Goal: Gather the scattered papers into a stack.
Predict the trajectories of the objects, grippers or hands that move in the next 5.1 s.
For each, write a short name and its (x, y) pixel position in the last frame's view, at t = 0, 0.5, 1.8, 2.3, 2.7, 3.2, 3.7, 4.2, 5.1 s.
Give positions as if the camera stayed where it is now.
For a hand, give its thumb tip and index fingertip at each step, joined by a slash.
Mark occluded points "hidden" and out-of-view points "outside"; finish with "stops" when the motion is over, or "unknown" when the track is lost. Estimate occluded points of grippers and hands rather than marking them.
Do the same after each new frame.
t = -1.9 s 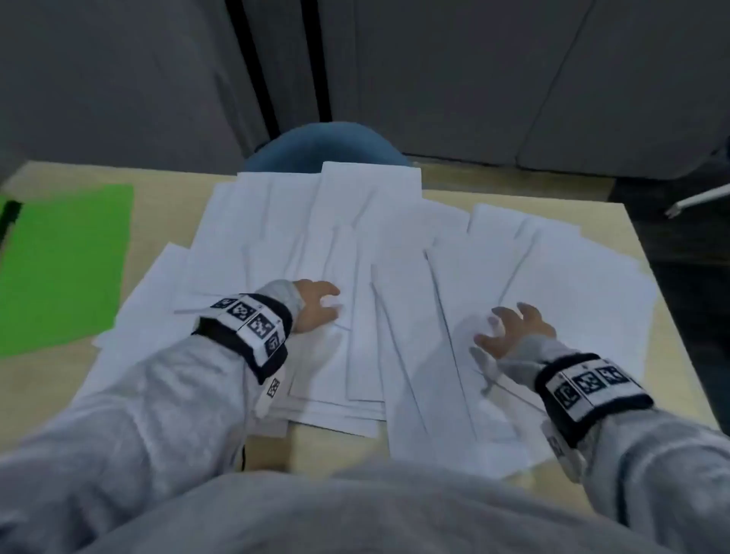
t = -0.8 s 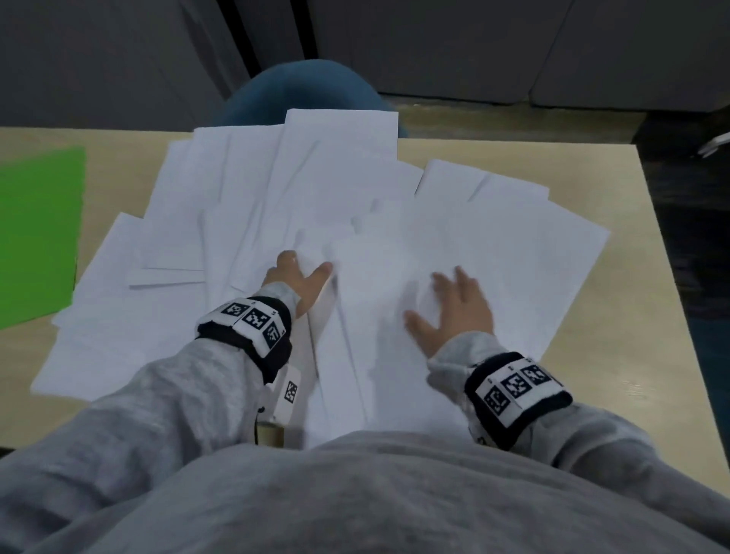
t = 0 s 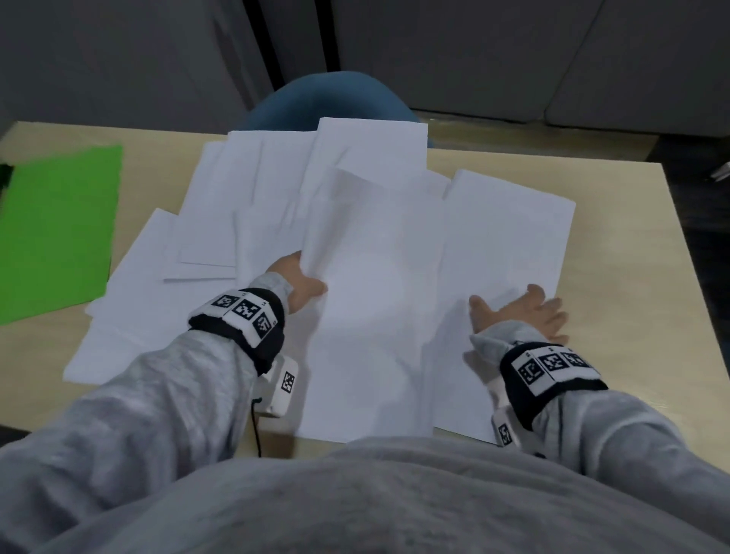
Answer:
stack of white papers: (376, 291) (338, 279) (280, 268) (284, 281) (282, 285) (281, 281) stops
left hand: (324, 283)/(312, 269) (255, 266)/(242, 264) (165, 240)/(151, 247) (158, 252)/(164, 253) (140, 232)/(120, 256) (187, 270)/(191, 282) (154, 231)/(156, 226) (136, 258)/(129, 238) (167, 259)/(128, 247)
right hand: (470, 301)/(529, 293) (422, 285)/(473, 263) (375, 271)/(378, 275) (389, 290)/(396, 292) (400, 282)/(439, 276) (300, 312)/(337, 299) (376, 307)/(418, 298) (395, 306)/(430, 289) (382, 293)/(423, 283)

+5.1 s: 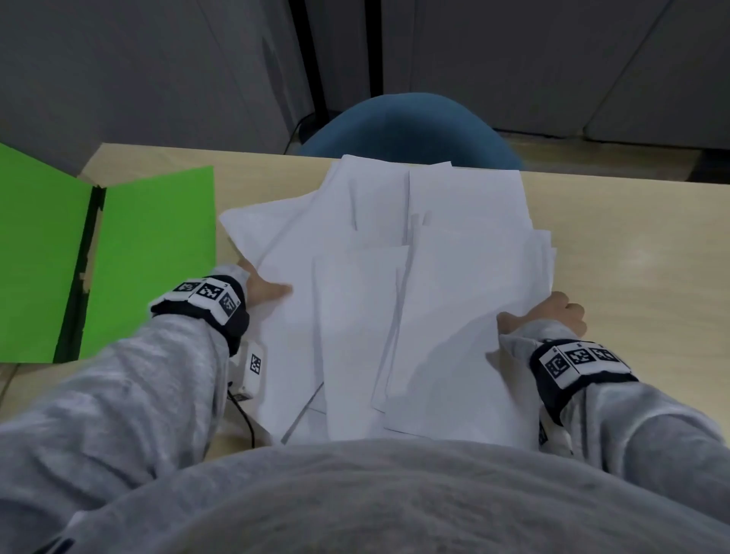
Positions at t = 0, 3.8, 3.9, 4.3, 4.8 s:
stack of white papers: (401, 306) (404, 287) (408, 293) (401, 293) (402, 290)
left hand: (285, 286)/(240, 272) (321, 262)/(314, 265) (347, 292)/(339, 292) (304, 307)/(276, 298) (301, 264)/(294, 271)

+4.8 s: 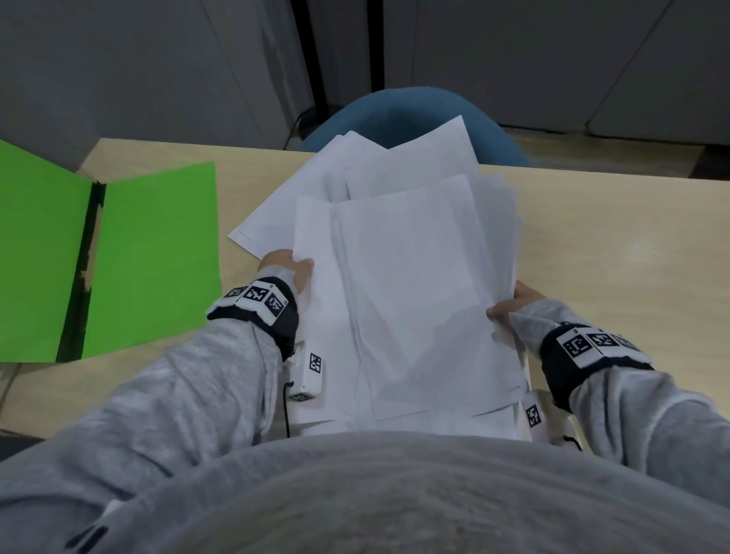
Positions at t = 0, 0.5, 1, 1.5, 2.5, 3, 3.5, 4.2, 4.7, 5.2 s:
stack of white papers: (408, 288) (417, 285) (433, 277) (444, 267) (436, 272) (430, 280) (421, 280) (399, 277) (405, 275) (421, 298)
left hand: (306, 262)/(299, 269) (329, 266)/(331, 270) (344, 287)/(350, 285) (354, 295)/(342, 302) (366, 300)/(368, 277) (350, 259)/(340, 261) (287, 262)/(289, 258) (287, 252)/(248, 224) (281, 252)/(270, 243) (327, 361)/(337, 347)
right hand: (490, 317)/(496, 299) (487, 310)/(497, 294) (534, 291)/(530, 283) (535, 293)/(529, 293) (488, 292)/(502, 280) (483, 292)/(493, 289) (494, 295)/(500, 278) (473, 301)/(469, 313) unknown

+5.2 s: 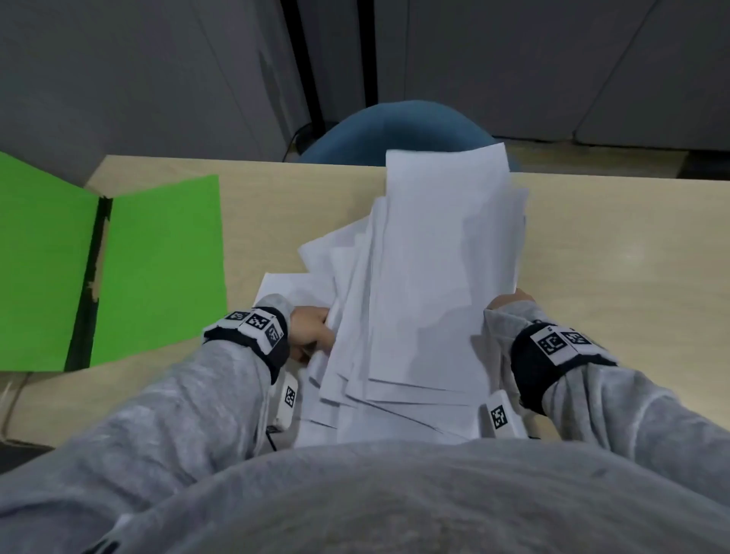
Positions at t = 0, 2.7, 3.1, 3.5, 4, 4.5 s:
stack of white papers: (422, 297) (414, 300) (428, 284) (428, 284) (428, 283) (409, 286)
right hand: (489, 304)/(495, 297) (516, 299)/(499, 305) (502, 292)/(515, 285) unknown

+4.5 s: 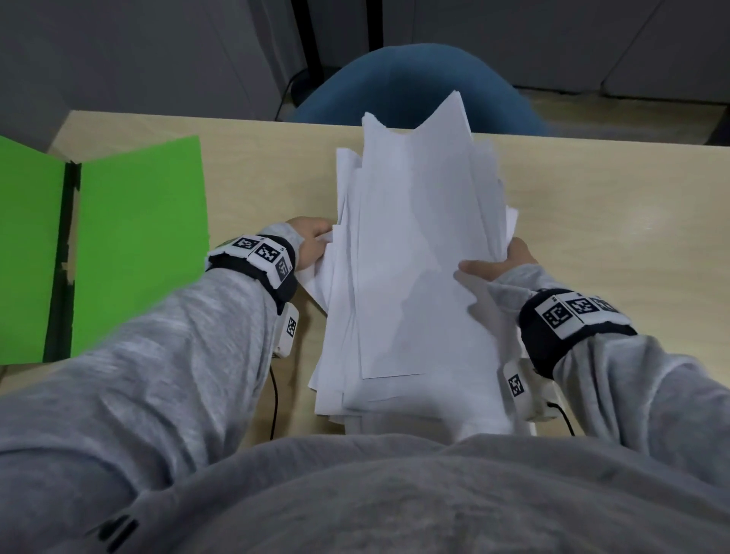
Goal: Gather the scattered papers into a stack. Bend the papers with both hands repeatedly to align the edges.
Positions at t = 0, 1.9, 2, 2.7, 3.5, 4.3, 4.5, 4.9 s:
stack of white papers: (416, 274) (433, 258) (432, 256) (436, 262) (493, 64) (484, 195) (477, 233) (482, 237)
left hand: (326, 237)/(331, 247) (354, 206)/(348, 240) (359, 193)/(359, 242) (378, 268)/(351, 230) (348, 157)/(317, 121) (399, 180)/(390, 153) (399, 217)/(365, 125) (394, 180)/(368, 87)
right hand: (458, 272)/(497, 254) (509, 288)/(509, 268) (507, 280)/(502, 271) (495, 278)/(500, 265) (620, 167)/(671, 139) (621, 172)/(673, 111) (654, 167)/outside (663, 142)/outside

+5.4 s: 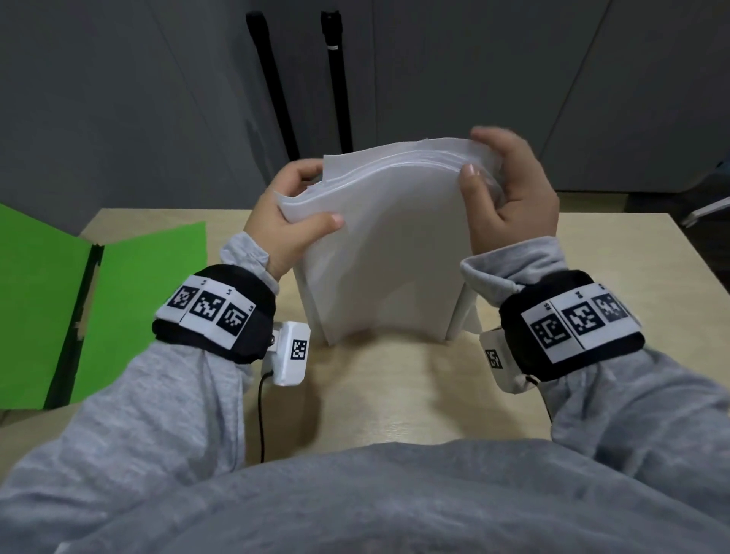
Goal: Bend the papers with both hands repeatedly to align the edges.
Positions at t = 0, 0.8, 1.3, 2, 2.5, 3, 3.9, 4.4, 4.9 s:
stack of white papers: (390, 242) (387, 237) (385, 238) (392, 238) (393, 238) (396, 245) (386, 251) (392, 247) (394, 225)
left hand: (347, 218)/(335, 168) (336, 184)/(358, 155) (337, 170)/(343, 186) (333, 213)/(334, 189) (333, 281)/(307, 221) (357, 231)/(332, 183) (349, 235)/(342, 198) (341, 230)/(324, 198) (344, 219)/(324, 200)
right hand: (474, 163)/(473, 135) (486, 168)/(465, 159) (436, 175)/(433, 143) (444, 203)/(450, 203) (461, 198)/(465, 200) (461, 207)/(465, 199) (441, 159)/(438, 158) (502, 152)/(515, 141) (456, 195)/(471, 176)

